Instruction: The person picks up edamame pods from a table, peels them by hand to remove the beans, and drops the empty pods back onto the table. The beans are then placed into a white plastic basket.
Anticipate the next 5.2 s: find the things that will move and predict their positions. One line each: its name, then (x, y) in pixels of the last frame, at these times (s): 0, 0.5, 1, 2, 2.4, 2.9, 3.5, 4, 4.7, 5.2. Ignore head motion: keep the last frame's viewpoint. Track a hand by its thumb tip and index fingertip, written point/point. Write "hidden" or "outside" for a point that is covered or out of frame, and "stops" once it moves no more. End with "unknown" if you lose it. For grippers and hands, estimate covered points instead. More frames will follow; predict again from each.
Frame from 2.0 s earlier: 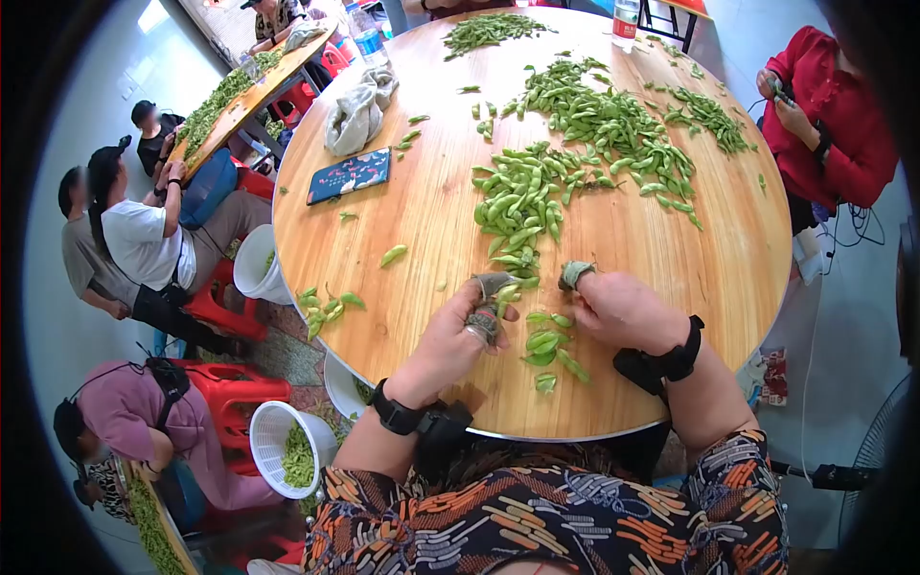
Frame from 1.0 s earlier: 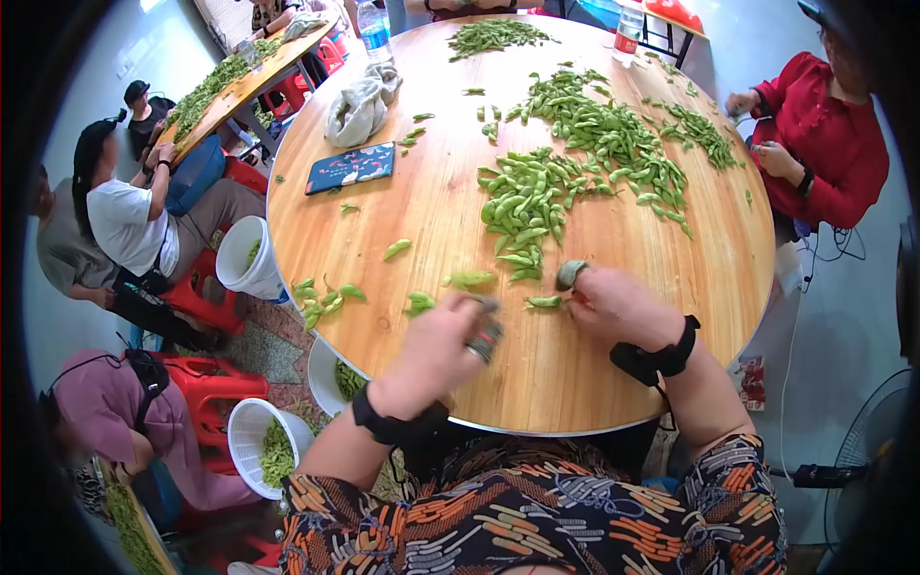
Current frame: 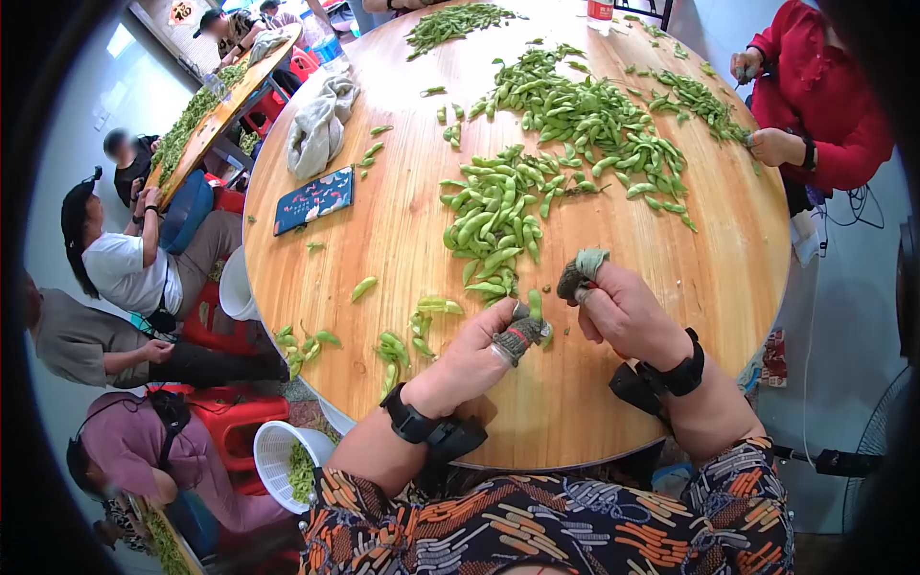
small red-handled knife: (582, 292) (564, 312) (560, 321) (563, 322) (585, 359) (560, 331) (580, 334) (572, 330) (562, 325) (570, 330)
green edamame pod: (535, 305) (539, 321) (542, 332) (539, 329) (540, 338) (540, 337) (539, 317) (539, 324) (539, 333) (536, 338)
left hand: (534, 328)/(539, 331) (528, 349)/(516, 339) (527, 353)/(524, 338) (538, 343)/(545, 334) (534, 355)/(545, 354) (531, 349)/(526, 345) (523, 324)/(503, 326) (536, 356)/(533, 346) (525, 331)/(533, 339) (525, 339)/(539, 333)
right hand: (573, 294)/(560, 287) (565, 324)/(562, 321) (567, 330)/(551, 328) (561, 328)/(542, 326) (563, 347)/(535, 343) (561, 333)/(552, 327) (561, 328)/(550, 328) (550, 356)/(547, 334) (548, 335)/(553, 322) (555, 341)/(561, 327)

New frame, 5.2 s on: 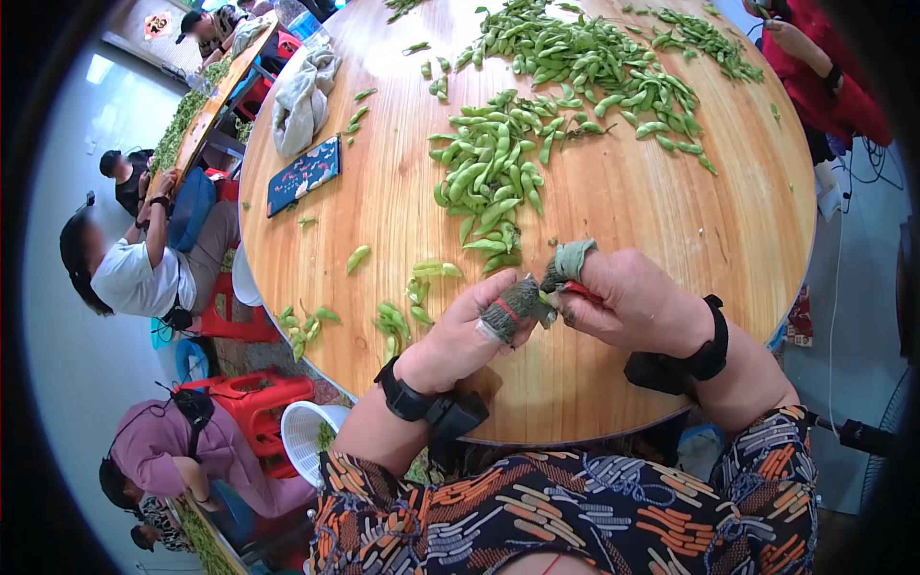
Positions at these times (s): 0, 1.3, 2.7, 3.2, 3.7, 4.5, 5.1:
small red-handled knife: (578, 289) (583, 261) (576, 272) (553, 326) (560, 308) (572, 274) (572, 283)
green edamame pod: (546, 298) (551, 292) (549, 259) (485, 367) stops
green edamame pod: hidden hidden hidden hidden (486, 255) (525, 244) (529, 259)
left hand: (528, 302)/(544, 293) (530, 294)/(534, 286) (535, 298)/(519, 298) (428, 243)/(449, 233) (445, 248)/(453, 235) (512, 285)/(527, 260) (518, 292)/(517, 285)
right hand: (561, 303)/(567, 286) (555, 269)/(555, 274) (561, 282)/(567, 278) (552, 332)/(548, 320) (504, 238)/(499, 226) (555, 251)/(543, 253) (554, 263)/(530, 264)

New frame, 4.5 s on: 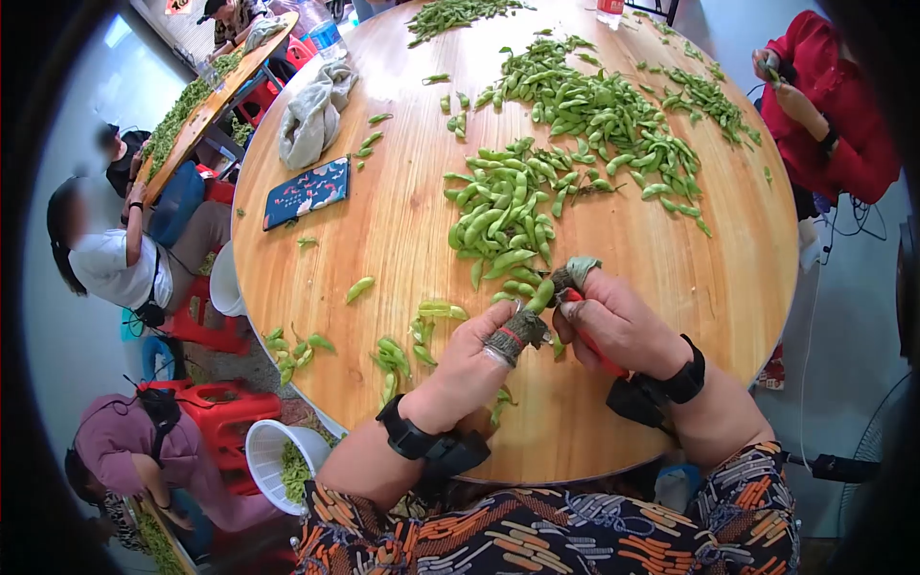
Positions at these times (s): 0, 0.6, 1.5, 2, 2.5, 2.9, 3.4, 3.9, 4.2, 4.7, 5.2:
small red-handled knife: (584, 328) (582, 335) (563, 319) (570, 339) (563, 342) (569, 344) (583, 327) (600, 307) (592, 332) (589, 294) (566, 321)
green edamame pod: (540, 296) (543, 310) (548, 345) (543, 347) (539, 349) hidden hidden hidden hidden hidden hidden
green edamame pod: hidden hidden hidden hidden hidden hidden (544, 354) (583, 405) stops
green edamame pod: hidden hidden hidden hidden hidden hidden hidden (553, 317) (555, 343) (540, 321) (539, 326)
left hand: (524, 334)/(539, 310) (529, 340)/(529, 334) (543, 354)/(549, 348) (558, 367)/(575, 353) (534, 365)/(552, 336) (466, 302)/(485, 294) (517, 364)/(533, 360) (530, 377)/(532, 381) (532, 360)/(535, 348) (536, 353)/(547, 345) (527, 357)/(523, 345)
right hand: (570, 305)/(557, 306) (566, 316)/(544, 315) (556, 340)/(547, 331) (572, 351)/(551, 346) (553, 357)/(546, 326) (568, 346)/(550, 332) (540, 308)/(543, 294) (576, 317)/(573, 306) (575, 340)/(564, 324) (579, 292)/(562, 291) (567, 332)/(553, 328)

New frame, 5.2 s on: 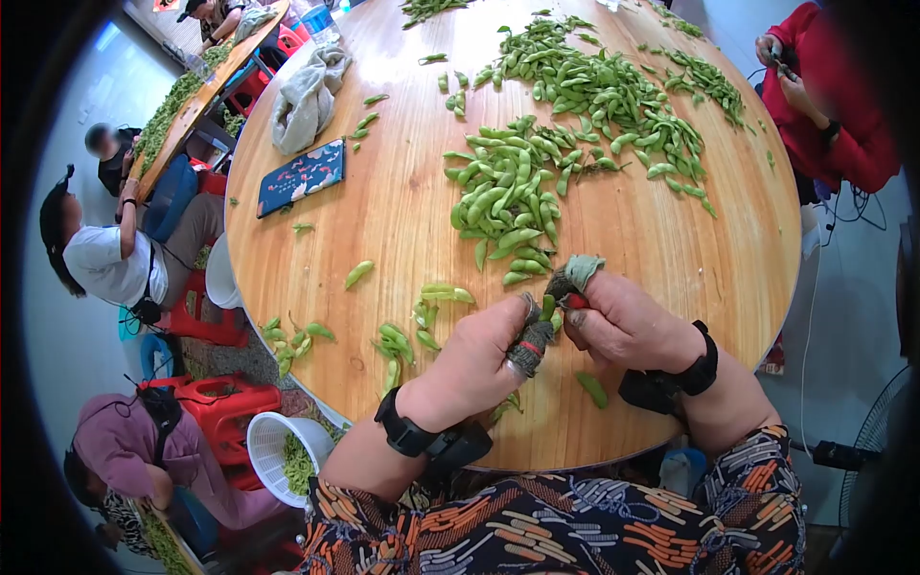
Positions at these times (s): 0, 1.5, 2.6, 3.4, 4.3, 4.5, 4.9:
small red-handled knife: (576, 302) (577, 321) (578, 316) (582, 302) (592, 358) (580, 357) (559, 354)
green edamame pod: (548, 308) (539, 324) (532, 308) (530, 297) (530, 312) (523, 311) (536, 394)
left hand: (536, 340)/(532, 327) (536, 320)/(544, 335) (555, 336)/(564, 336) (538, 336)/(555, 314) (544, 343)/(552, 341) (534, 343)/(548, 339) (439, 266)/(457, 258)
right hand: (578, 314)/(563, 309) (564, 329)/(567, 320) (565, 330)/(574, 317) (561, 311)/(562, 305) (555, 328)/(550, 336) (542, 337)/(539, 325) (554, 343)/(545, 329)

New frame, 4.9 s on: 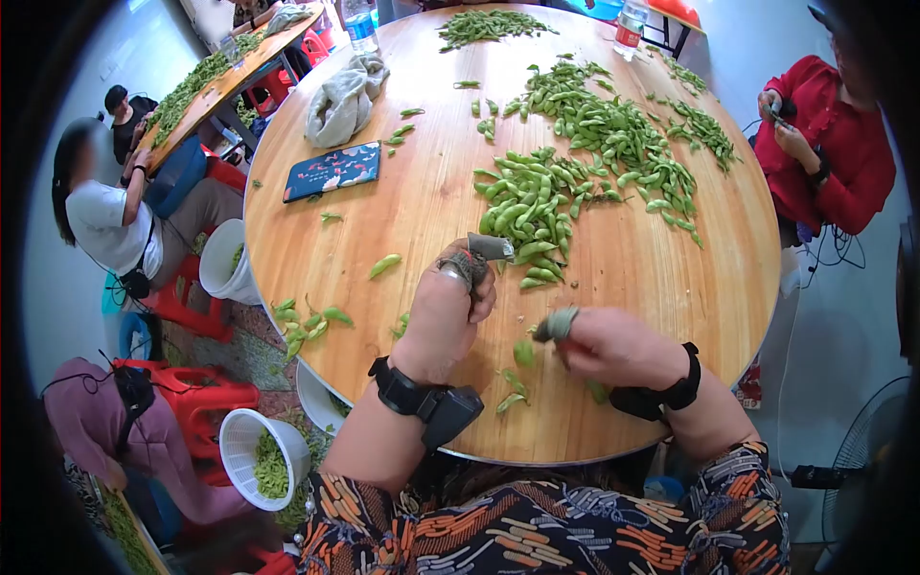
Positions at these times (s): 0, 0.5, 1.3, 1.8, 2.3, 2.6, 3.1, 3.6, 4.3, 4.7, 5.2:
small red-handled knife: (571, 346) (580, 336) (595, 319) (579, 296) hidden hidden hidden hidden (614, 320) (615, 317) (587, 301)
green edamame pod: hidden hidden (564, 324) (555, 310) (556, 304) (547, 332) (529, 381) stops
green edamame pod: hidden hidden hidden hidden hidden hidden (556, 272) (556, 270) (573, 306) (560, 285) (560, 301)
left hand: (476, 258)/(493, 252) (487, 260)/(503, 249) (547, 299)/(553, 290) (550, 314)/(552, 307) (557, 315)/(546, 319) (555, 329)/(558, 330) (507, 267)/(529, 271) (514, 276)/(533, 282) (557, 307)/(562, 330) (559, 309)/(566, 300) (545, 325)/(548, 311)
right hand: (567, 337)/(559, 324) (547, 279)/(542, 271) (585, 291)/(565, 280) (583, 304)/(558, 296) (576, 299)/(572, 288) (571, 317)/(569, 306) (576, 303)/(573, 294) (581, 301)/(580, 293) (585, 291)/(569, 292) (597, 282)/(578, 278) (589, 310)/(578, 307)

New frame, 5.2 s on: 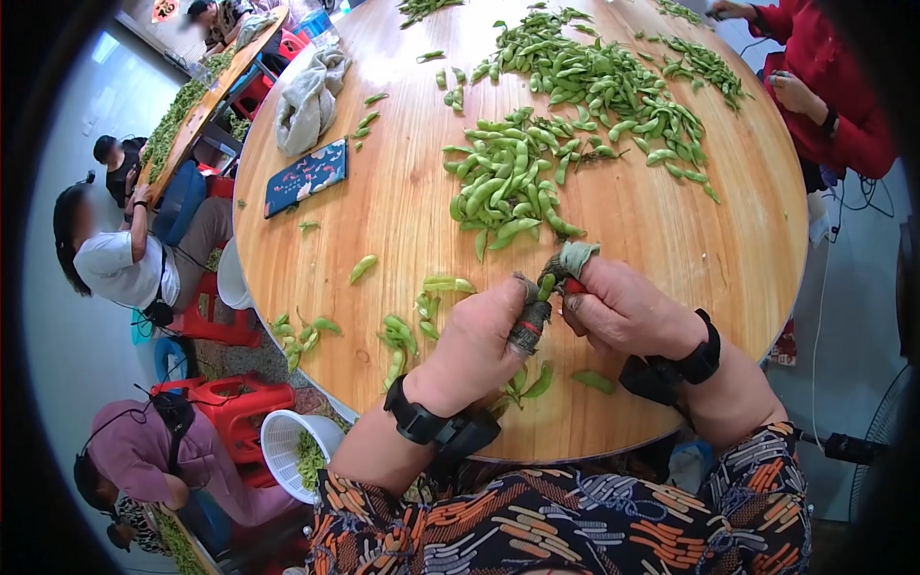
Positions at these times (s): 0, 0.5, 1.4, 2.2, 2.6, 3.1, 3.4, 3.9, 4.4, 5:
small red-handled knife: (574, 287) (601, 329) hidden hidden hidden hidden hidden hidden (591, 336) (597, 303)
green edamame pod: (546, 286) (549, 287) hidden hidden hidden (533, 329) (533, 329) (533, 329) (533, 329) hidden
green edamame pod: (563, 226) (563, 226) (563, 226) (563, 226) (563, 226) (563, 226) (563, 226) (557, 220) (529, 252) (546, 270)
left hand: (529, 317)/(530, 302) (528, 316)/(535, 308) (542, 326)/(554, 320) (554, 320)/(567, 301) (462, 256)/(485, 260) (490, 267)/(517, 271) (490, 269)/(508, 272) (495, 268)/(510, 263) (520, 290)/(534, 281) (533, 309)/(539, 302)
right hand: (576, 299)/(564, 294) (576, 294)/(554, 294) (570, 316)/(564, 303) (563, 321)/(561, 297) (563, 375)/(553, 353) (567, 449)/(560, 433) (592, 264)/(595, 255) (575, 227)/(587, 219) (536, 266)/(520, 264) (576, 281)/(562, 287)

